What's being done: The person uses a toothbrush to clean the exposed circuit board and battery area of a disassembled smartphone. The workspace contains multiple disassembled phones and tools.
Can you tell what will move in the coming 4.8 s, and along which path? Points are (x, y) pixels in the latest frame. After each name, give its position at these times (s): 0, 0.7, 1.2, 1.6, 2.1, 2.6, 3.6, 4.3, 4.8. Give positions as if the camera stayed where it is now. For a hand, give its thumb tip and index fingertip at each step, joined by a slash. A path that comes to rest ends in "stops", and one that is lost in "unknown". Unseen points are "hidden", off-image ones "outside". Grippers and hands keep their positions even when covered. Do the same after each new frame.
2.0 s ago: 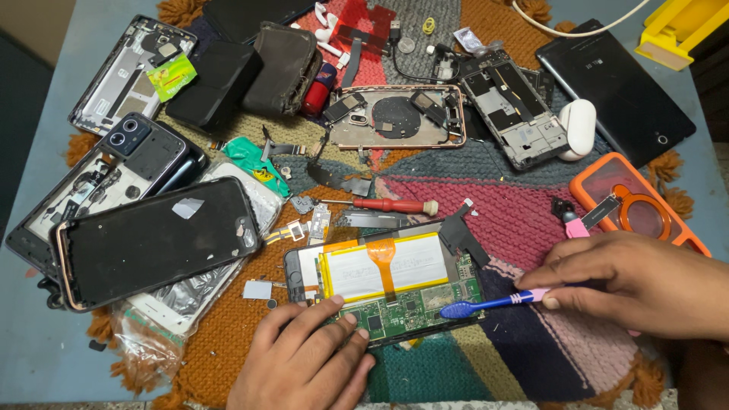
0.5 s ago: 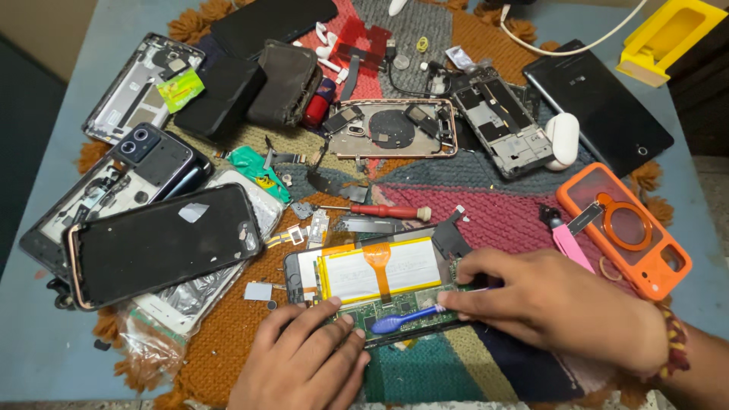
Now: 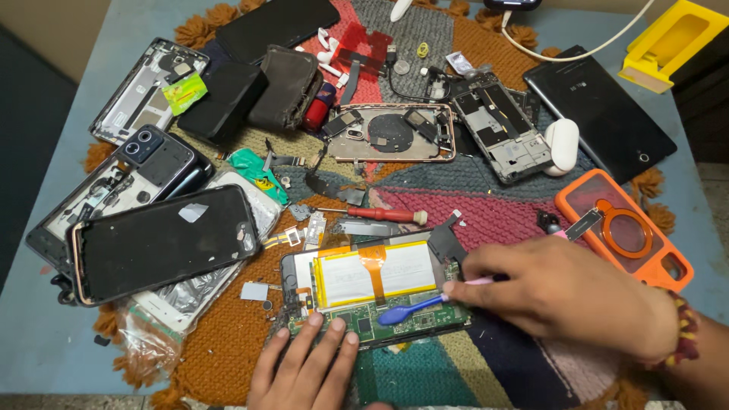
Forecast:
blue and pink toothbrush: (448, 296) (461, 287) (457, 289) (448, 289) (454, 288) stops
left hand: (382, 394)/(348, 336) (344, 364)/(349, 338) stops
right hand: (488, 310)/(447, 293) (492, 303)/(457, 283) (489, 302)/(453, 287) (488, 302)/(450, 285) (490, 301)/(454, 284) stops

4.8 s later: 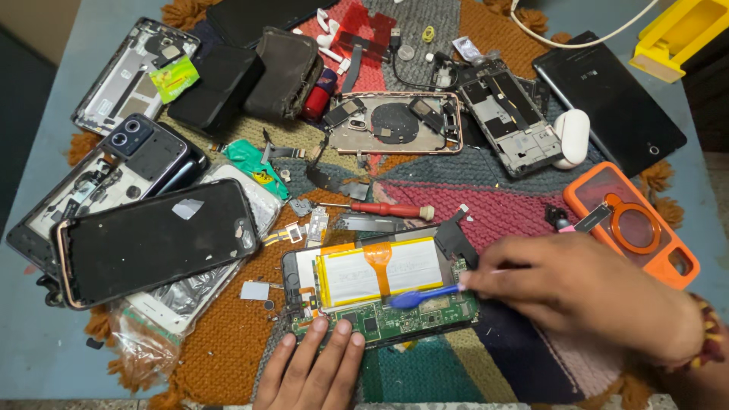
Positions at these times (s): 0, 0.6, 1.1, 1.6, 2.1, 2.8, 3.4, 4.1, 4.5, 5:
blue and pink toothbrush: (461, 287) (446, 297) (454, 292) (460, 290) (460, 291) (472, 284) (471, 284) (466, 286) (467, 287) (472, 283)

